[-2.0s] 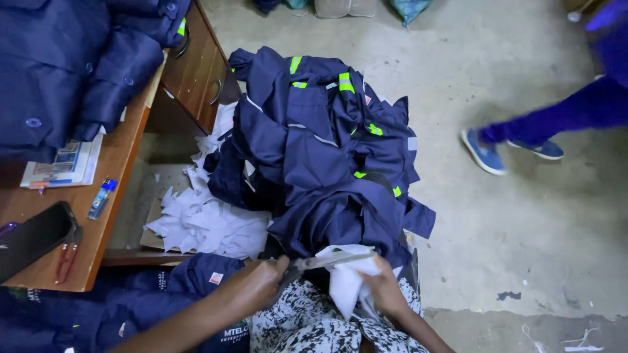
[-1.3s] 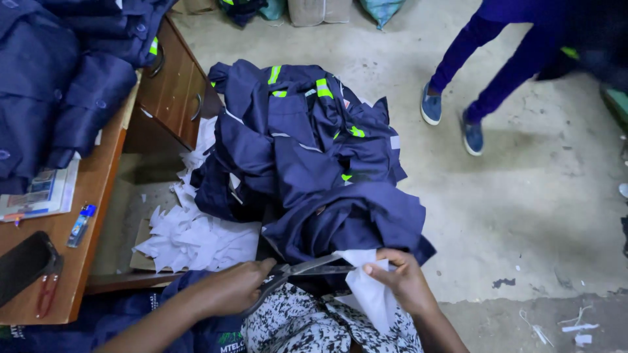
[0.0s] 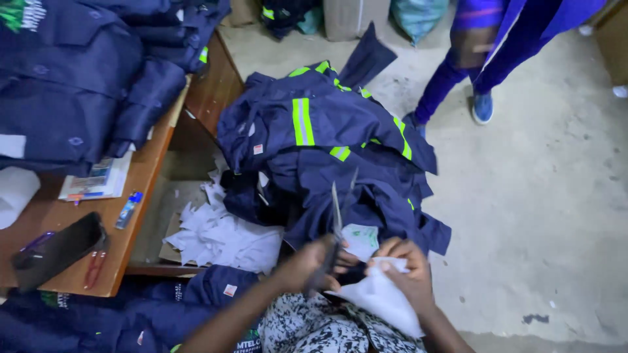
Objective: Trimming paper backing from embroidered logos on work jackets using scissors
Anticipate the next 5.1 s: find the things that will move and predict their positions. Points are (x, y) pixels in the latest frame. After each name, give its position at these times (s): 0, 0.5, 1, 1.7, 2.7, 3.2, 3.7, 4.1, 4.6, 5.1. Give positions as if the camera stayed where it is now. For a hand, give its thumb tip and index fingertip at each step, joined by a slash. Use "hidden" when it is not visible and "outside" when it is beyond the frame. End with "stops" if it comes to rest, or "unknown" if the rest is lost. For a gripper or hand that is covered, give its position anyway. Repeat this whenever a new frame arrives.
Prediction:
large tailor scissors: (335, 238) (261, 227) (217, 205) (108, 245) (47, 234) stops
white paper backing piece: (383, 297) (281, 259) (236, 240) (236, 240) (236, 240) hidden hidden hidden hidden hidden
navy work jacket with reflective stripes: (363, 216) (342, 228) (350, 200) (348, 183) (346, 177) hidden hidden hidden hidden hidden
navy work jacket with reflective stripes: (319, 118) (319, 118) (319, 118) (319, 118) (304, 124) (302, 155) (344, 194) (366, 191) (346, 214) (319, 264)
small red thread snips: (95, 267) (95, 267) (95, 267) hidden hidden (214, 213) hidden hidden hidden hidden
left hand: (337, 294)/(348, 246) (270, 252)/(266, 233) (220, 215)/(207, 213) (105, 276)/(81, 264) (70, 276)/(62, 258) (194, 219)/(203, 209) (318, 202)/(311, 185) (321, 174)/(309, 161) (284, 196)/(285, 185) (269, 172)/(275, 189)
right hand: (382, 266)/(392, 262) (336, 274)/(332, 246) (345, 229)/(327, 201) (365, 209)/(357, 198) (269, 167)/(258, 150) (319, 226)/(321, 218) unknown

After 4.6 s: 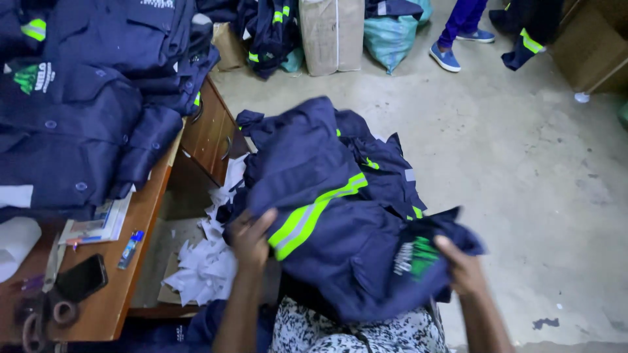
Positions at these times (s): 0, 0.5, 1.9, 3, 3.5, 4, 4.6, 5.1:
navy work jacket with reflective stripes: (334, 230) (311, 287) (302, 264) stops
left hand: (272, 220)/(272, 209) (253, 198)/(261, 214) (334, 286)/(340, 267) (332, 276)/(339, 258) (335, 276)/(342, 261) (333, 275)/(339, 259) (331, 281)/(336, 262) (334, 281)/(341, 264)
right hand: (441, 244)/(438, 233) (447, 256)/(438, 246) (398, 277)/(382, 265) (393, 283)/(381, 267) (392, 287)/(382, 269) (394, 288)/(381, 277) stops

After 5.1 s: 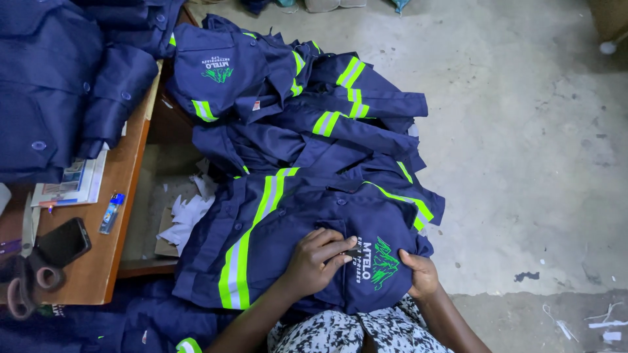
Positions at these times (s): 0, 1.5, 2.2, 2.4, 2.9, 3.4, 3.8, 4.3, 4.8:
right hand: (402, 254)/(388, 244) (403, 250)/(386, 241) (405, 251)/(388, 242) (404, 247)/(387, 241) (403, 243)/(386, 239) (402, 243)/(386, 236) (402, 244)/(385, 238) (403, 246)/(386, 239) (405, 240)/(388, 230)

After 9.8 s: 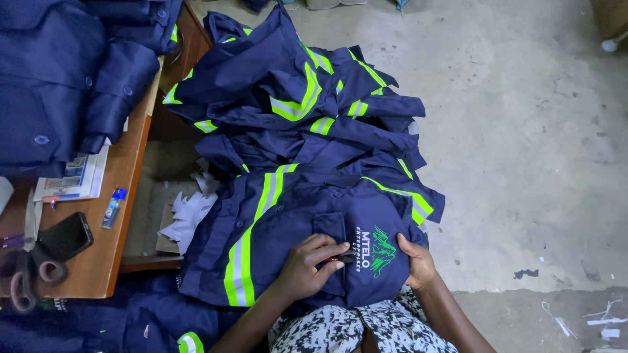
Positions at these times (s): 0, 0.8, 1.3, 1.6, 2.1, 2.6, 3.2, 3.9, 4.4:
small red thread snips: (342, 257) (349, 255) (339, 256) (345, 253) (348, 251) (339, 246) (343, 248) (348, 249) (354, 249)
left hand: (341, 265)/(348, 247) (342, 260)/(349, 247) (339, 263)/(346, 244) (341, 261)/(349, 245) (342, 258)/(349, 243) (344, 254)/(346, 231) (328, 210)/(333, 203) (360, 259)/(353, 220) (353, 259)/(357, 236)
right hand: (400, 238)/(385, 226) (400, 239)/(382, 232) (401, 238)/(383, 228) (401, 238)/(382, 229) (400, 240)/(383, 231) (384, 286)/(381, 259) (392, 257)/(377, 234) (393, 246)/(380, 235) (392, 251)/(382, 228)

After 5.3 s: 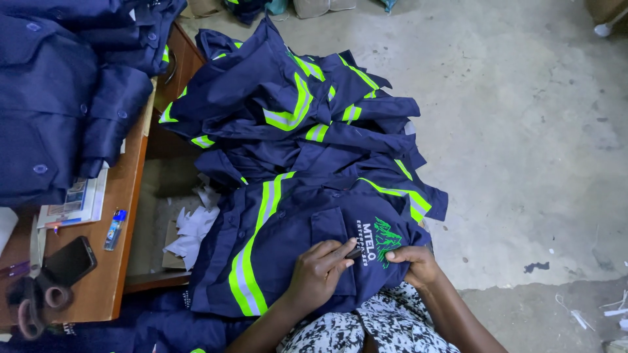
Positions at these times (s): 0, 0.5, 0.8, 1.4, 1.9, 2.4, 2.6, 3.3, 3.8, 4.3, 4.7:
small red thread snips: (353, 254) (351, 257) (352, 258) (351, 258) (352, 256) (352, 263) (353, 262) (350, 262) (350, 259) (352, 259) (349, 266)
left hand: (350, 262)/(355, 242) (348, 265)/(355, 245) (350, 266)/(354, 246) (349, 266)/(354, 244) (349, 264)/(355, 246) (348, 271)/(354, 250) (350, 270)/(355, 250) (346, 268)/(352, 249) (348, 269)/(354, 249) (347, 266)/(354, 248) (345, 275)/(351, 253)
right hand: (392, 259)/(379, 233) (392, 255)/(381, 237) (393, 254)/(380, 236) (391, 258)/(378, 234) (391, 257)/(379, 235) (392, 252)/(381, 246) (389, 253)/(378, 245) (390, 253)/(376, 248) stops

